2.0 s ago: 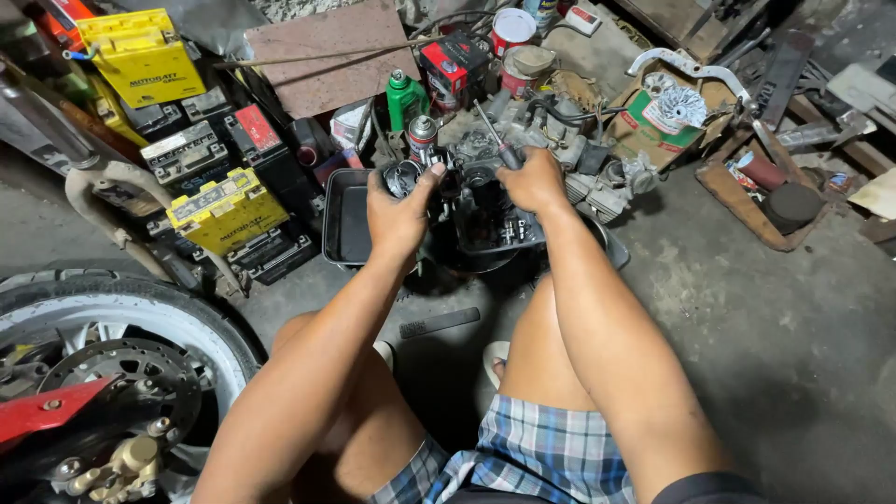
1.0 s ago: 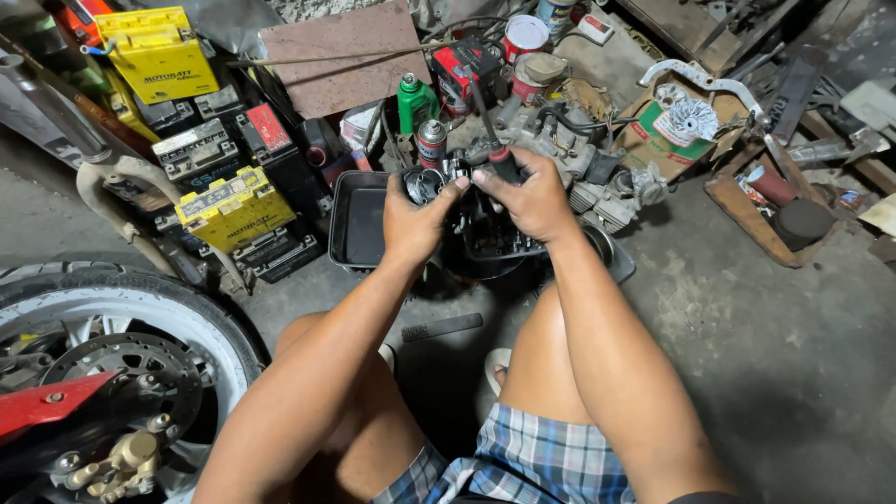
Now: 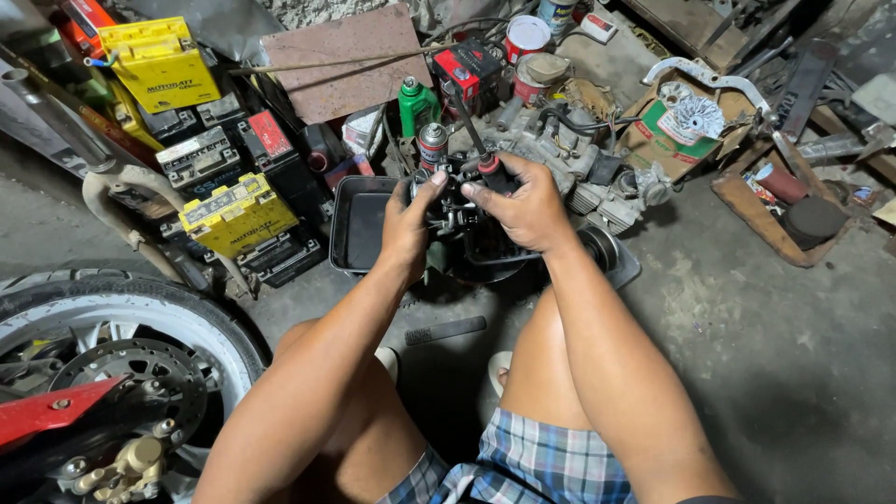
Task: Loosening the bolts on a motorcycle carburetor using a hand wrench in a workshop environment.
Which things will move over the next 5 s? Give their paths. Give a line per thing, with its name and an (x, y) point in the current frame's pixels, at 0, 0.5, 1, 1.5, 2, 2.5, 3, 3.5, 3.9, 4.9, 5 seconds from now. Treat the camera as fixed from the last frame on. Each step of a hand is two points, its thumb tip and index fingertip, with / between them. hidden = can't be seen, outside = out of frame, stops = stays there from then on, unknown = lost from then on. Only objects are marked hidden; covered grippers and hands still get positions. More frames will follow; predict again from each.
metal motorcycle carburetor: (444, 200) (443, 194) (425, 173) (432, 181) (434, 178) (414, 165) (391, 191) (384, 206) (380, 222) (391, 228) (389, 225)
screwdriver with red and black handle: (486, 160) (489, 158) (488, 155) (476, 165) (491, 157) (464, 168) (478, 157) (495, 191) (491, 206) (494, 225) (494, 225)
left hand: (430, 179)/(422, 186) (442, 182)/(423, 177) (459, 190)/(388, 146) (459, 224)/(391, 135) (431, 229)/(343, 150) (426, 161)/(416, 170) (394, 190)/(389, 195) (382, 212)/(380, 210) (374, 227)/(347, 218) (406, 235)/(373, 216) (398, 229)/(377, 219)
right hand: (459, 185)/(465, 171) (461, 181)/(470, 171) (467, 172)/(473, 172) (432, 212)/(453, 144) (438, 199)/(467, 150) (419, 201)/(447, 146) (464, 166)/(458, 162) (485, 196)/(498, 179) (485, 197)/(500, 189) (469, 158)/(477, 158) (468, 150)/(475, 148)

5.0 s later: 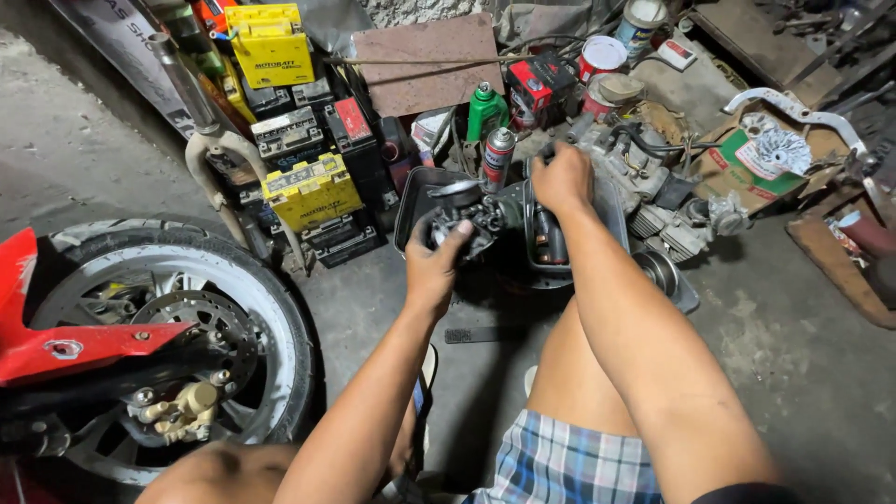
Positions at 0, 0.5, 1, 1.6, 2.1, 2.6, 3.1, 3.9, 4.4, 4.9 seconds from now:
metal motorcycle carburetor: (461, 220) (465, 212) (472, 209) (440, 174) (425, 176) (425, 178) (436, 169) (406, 169) (417, 174) (409, 181)
slim gray wrench-like hand tool: (547, 151) hidden hidden (521, 113) (515, 160) (489, 151) (493, 139) (462, 134) (469, 189) (472, 195)
left hand: (470, 224)/(447, 213) (453, 208)/(448, 213) (471, 206)/(453, 210) (437, 154)/(411, 177) (426, 163)/(393, 170) (426, 174)/(403, 175) (440, 167)/(413, 172) (414, 165)/(393, 179) (427, 164)/(396, 176) (419, 173)/(386, 182)
right hand: (541, 159)/(548, 158) (527, 158)/(535, 140) (518, 166)/(527, 159) (516, 116)/(512, 111) (513, 170)/(516, 158) (500, 164)/(502, 158) (509, 156)/(505, 160) (490, 155)/(490, 150) (484, 194)/(498, 194) (492, 198)/(504, 193)

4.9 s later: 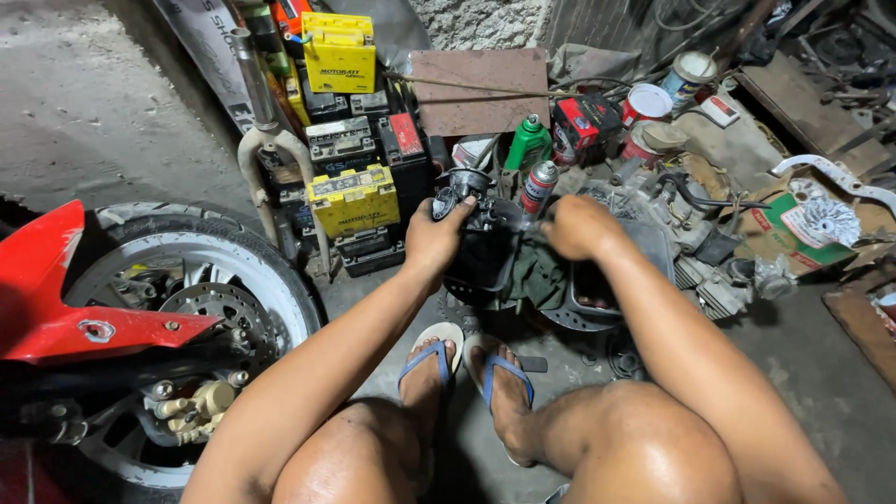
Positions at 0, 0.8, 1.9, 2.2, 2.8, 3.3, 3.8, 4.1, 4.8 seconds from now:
slim gray wrench-like hand tool: (521, 223) (497, 180) (531, 232) (533, 234) (532, 239) (543, 241) (517, 181) (503, 183) (504, 186)
left hand: (479, 194)/(438, 198) (460, 195)/(428, 200) (470, 193)/(433, 197) (470, 192)/(433, 197) (468, 195)/(441, 200) (470, 189)/(438, 193) (464, 199)/(443, 202) (478, 207)/(449, 202) (467, 205)/(439, 203)
right hand: (543, 229)/(553, 224) (539, 190)/(542, 187) (558, 243)/(564, 243) (559, 238)/(566, 242) (559, 252)/(565, 250) (567, 241)/(579, 245) (561, 197)/(561, 195) (548, 198)/(551, 194) (549, 203)/(553, 195)

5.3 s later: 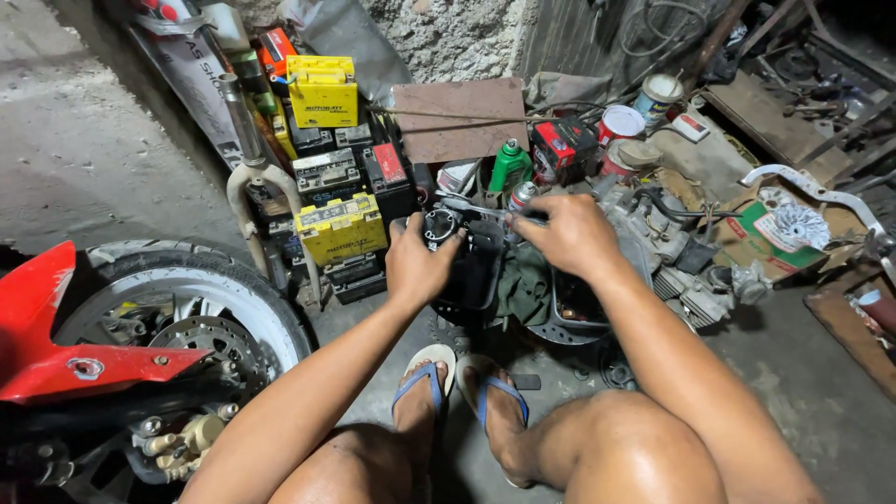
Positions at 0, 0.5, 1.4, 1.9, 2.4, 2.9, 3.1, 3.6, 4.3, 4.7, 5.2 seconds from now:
left hand: (461, 235)/(431, 226) (461, 234)/(431, 225) (447, 222)/(430, 225) (446, 217)/(430, 222) (435, 205)/(406, 214) (430, 208)/(400, 218) (433, 210)/(405, 219) (431, 209)/(401, 220) (426, 207)/(406, 216) (426, 204)/(410, 213) (441, 210)/(425, 215)

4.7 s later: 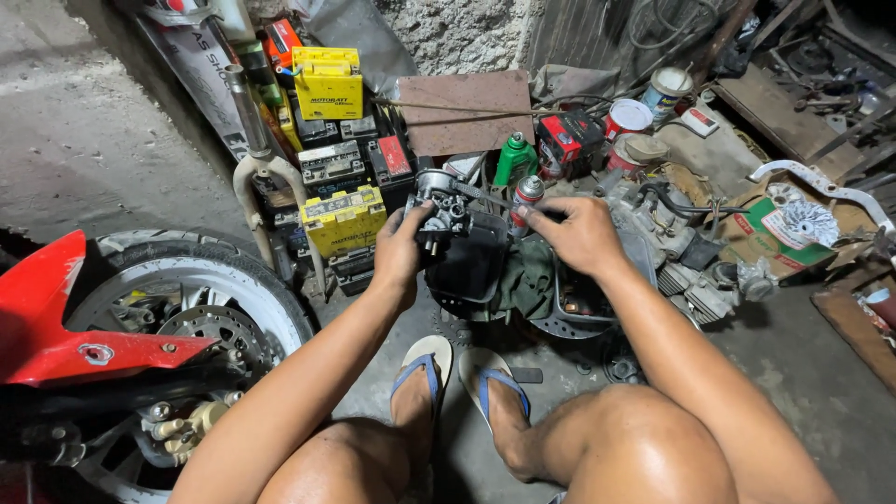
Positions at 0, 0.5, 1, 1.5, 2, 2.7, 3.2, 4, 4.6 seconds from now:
slim gray wrench-like hand tool: (494, 200) (493, 201) (497, 197) (498, 196) (515, 188) (499, 204) stops
left hand: (431, 198)/(416, 208) (446, 205)/(430, 209) (439, 198)/(426, 204) (427, 197)/(420, 205) (424, 199)/(423, 201) (445, 201)/(428, 205) (463, 222)/(441, 213) (460, 234)/(432, 216) (462, 226)/(434, 210)
right hand: (527, 216)/(528, 214) (526, 213)/(527, 214) (534, 212)/(536, 213) (537, 214)/(537, 211) (552, 207)/(553, 205) (537, 217)/(541, 215) (532, 220)/(534, 220) (535, 215)/(543, 212) (531, 221)/(539, 222)

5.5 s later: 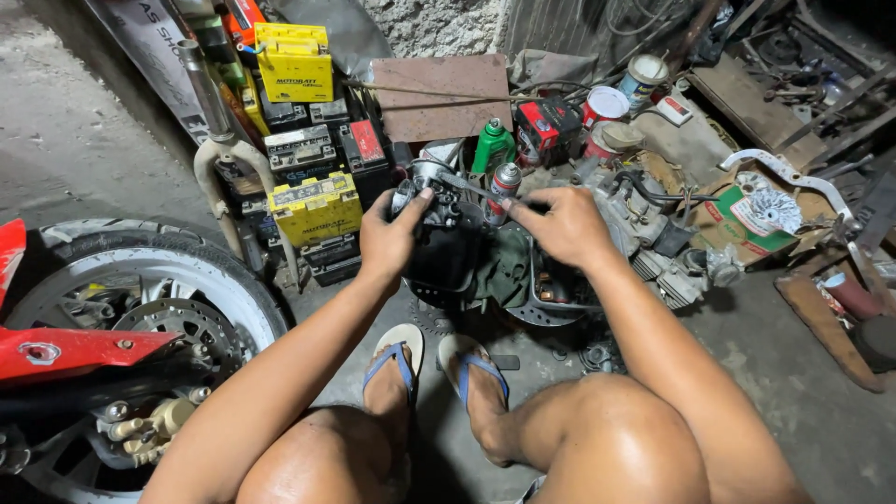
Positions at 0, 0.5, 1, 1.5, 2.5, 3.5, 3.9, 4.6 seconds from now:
left hand: (434, 188)/(417, 189) (431, 188)/(416, 191) (439, 192)/(423, 191) (422, 187)/(409, 190) (427, 189)/(412, 189) (417, 189)/(402, 188) (417, 193)/(398, 190) (436, 209)/(406, 191)
right hand: (515, 206)/(521, 208) (505, 201)/(509, 203) (503, 200)/(505, 199) (504, 199)/(506, 202) (505, 200)/(508, 203) (512, 199)/(514, 200) (505, 203)/(509, 203) (492, 206)/(496, 208)

